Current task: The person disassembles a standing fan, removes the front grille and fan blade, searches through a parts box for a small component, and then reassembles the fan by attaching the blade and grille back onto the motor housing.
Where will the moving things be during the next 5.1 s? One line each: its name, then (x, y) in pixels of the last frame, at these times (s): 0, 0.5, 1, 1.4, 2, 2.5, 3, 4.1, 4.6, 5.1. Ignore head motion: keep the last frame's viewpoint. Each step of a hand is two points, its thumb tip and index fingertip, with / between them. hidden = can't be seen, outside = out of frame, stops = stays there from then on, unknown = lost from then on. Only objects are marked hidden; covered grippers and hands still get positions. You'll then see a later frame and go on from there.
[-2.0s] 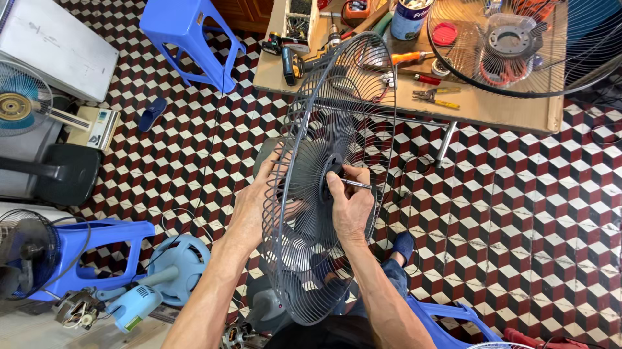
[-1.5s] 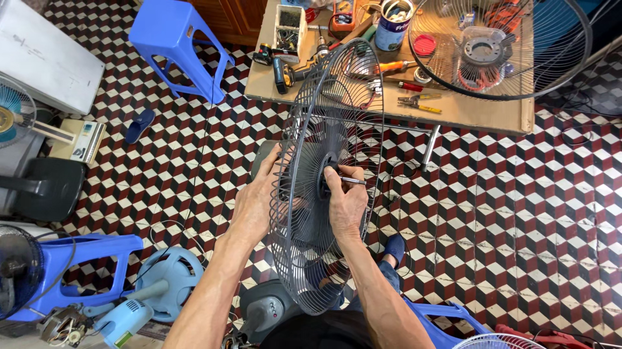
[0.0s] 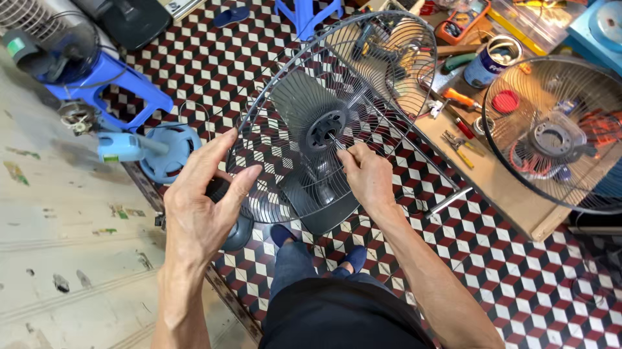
translucent three-blade fan propeller: hidden hidden outside outside outside outside outside (612, 140) (568, 172) (493, 195)
black ribbed blade cap knob: (218, 188) (294, 219) (330, 204) (378, 196) (503, 151) (530, 135) (478, 163) (548, 187) (520, 210) hidden
left hand: (255, 170)/(230, 132) (319, 198)/(327, 202) (329, 169)/(348, 185) (369, 173)/(384, 181) (497, 129)/(502, 142) (528, 127)/(528, 131) (481, 153)/(473, 154) (600, 155)/(579, 122) (564, 189)/(561, 168) (490, 216)/(477, 195)
right hand: (342, 152)/(348, 160) (367, 146)/(345, 177) (419, 154)/(400, 160) (424, 183)/(414, 185) (584, 150)/(584, 142) outside outside (608, 249)/(601, 226) (548, 259)/(541, 239) (515, 220)/(503, 203)

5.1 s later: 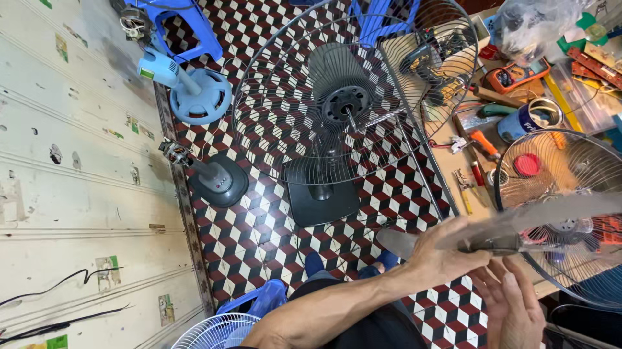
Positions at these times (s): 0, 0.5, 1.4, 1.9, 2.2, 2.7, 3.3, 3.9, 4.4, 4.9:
translucent three-blade fan propeller: (498, 238) (465, 233) (473, 223) (452, 219) (425, 212) (393, 215) (410, 219) (410, 229) (416, 233) (440, 229)
black ribbed blade cap knob: hidden hidden (321, 169) (327, 165) (327, 163) (326, 160) (326, 156) (294, 179) (301, 190) (313, 185)
left hand: (486, 258)/(481, 234) (441, 258)/(451, 224) (330, 132)/(338, 140) (347, 134)/(354, 140) (353, 136)/(357, 136) (351, 136)/(355, 137) (355, 133)/(358, 134) (329, 146)/(335, 171) (338, 176)/(342, 193) (348, 164)/(355, 183)
right hand: (508, 276)/(502, 257) (474, 263)/(461, 247) (496, 242)/(481, 217) (476, 234)/(460, 212) (444, 236)/(442, 216) (418, 242)/(411, 209) (413, 227)/(431, 226) (389, 224)/(448, 242) (388, 224)/(448, 236) (401, 231)/(473, 236)

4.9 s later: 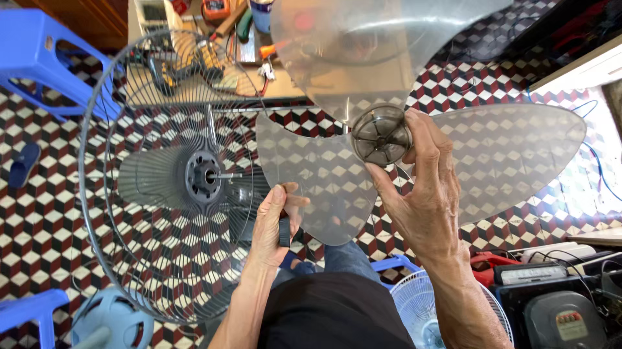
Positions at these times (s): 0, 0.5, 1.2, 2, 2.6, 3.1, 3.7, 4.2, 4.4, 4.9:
translucent three-blade fan propeller: (381, 136) (468, 82) outside hidden outside outside outside outside outside outside
black ribbed blade cap knob: (285, 232) (325, 196) (600, 88) outside hidden hidden outside outside outside hidden
left hand: (276, 189)/(296, 188) (327, 147)/(346, 149) outside outside outside outside outside outside outside outside
right hand: (370, 170)/(409, 116) (448, 116)/(495, 94) outside outside outside outside outside outside outside outside

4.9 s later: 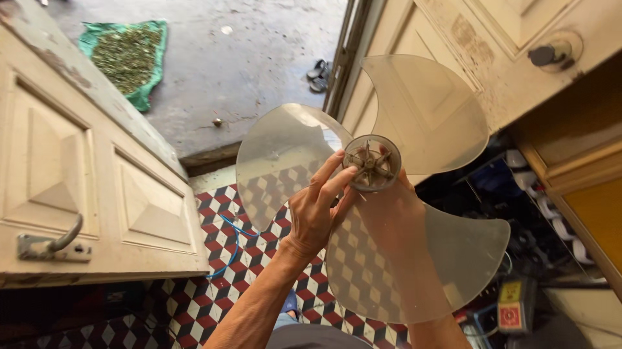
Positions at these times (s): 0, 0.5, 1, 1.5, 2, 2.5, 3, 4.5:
translucent three-blade fan propeller: (371, 163) (369, 165) (401, 174) (423, 194) (445, 194) (449, 198) (439, 204) (392, 239)
black ribbed blade cap knob: hidden hidden hidden hidden (382, 164) (400, 175) (397, 189) (353, 169)
left hand: (353, 183)/(347, 169) (353, 183)/(354, 152) (374, 184)/(393, 167) (382, 187)/(414, 177) (415, 167)/(423, 174) (437, 181)/(444, 192) (435, 196)/(428, 205) (375, 172)/(372, 179)
right hand: (402, 173)/(376, 156) (391, 177)/(389, 157) (421, 194)/(426, 173) (435, 210)/(451, 204) (437, 203)/(457, 210) (434, 196)/(464, 216) (424, 197)/(452, 216) (385, 229)/(386, 248)

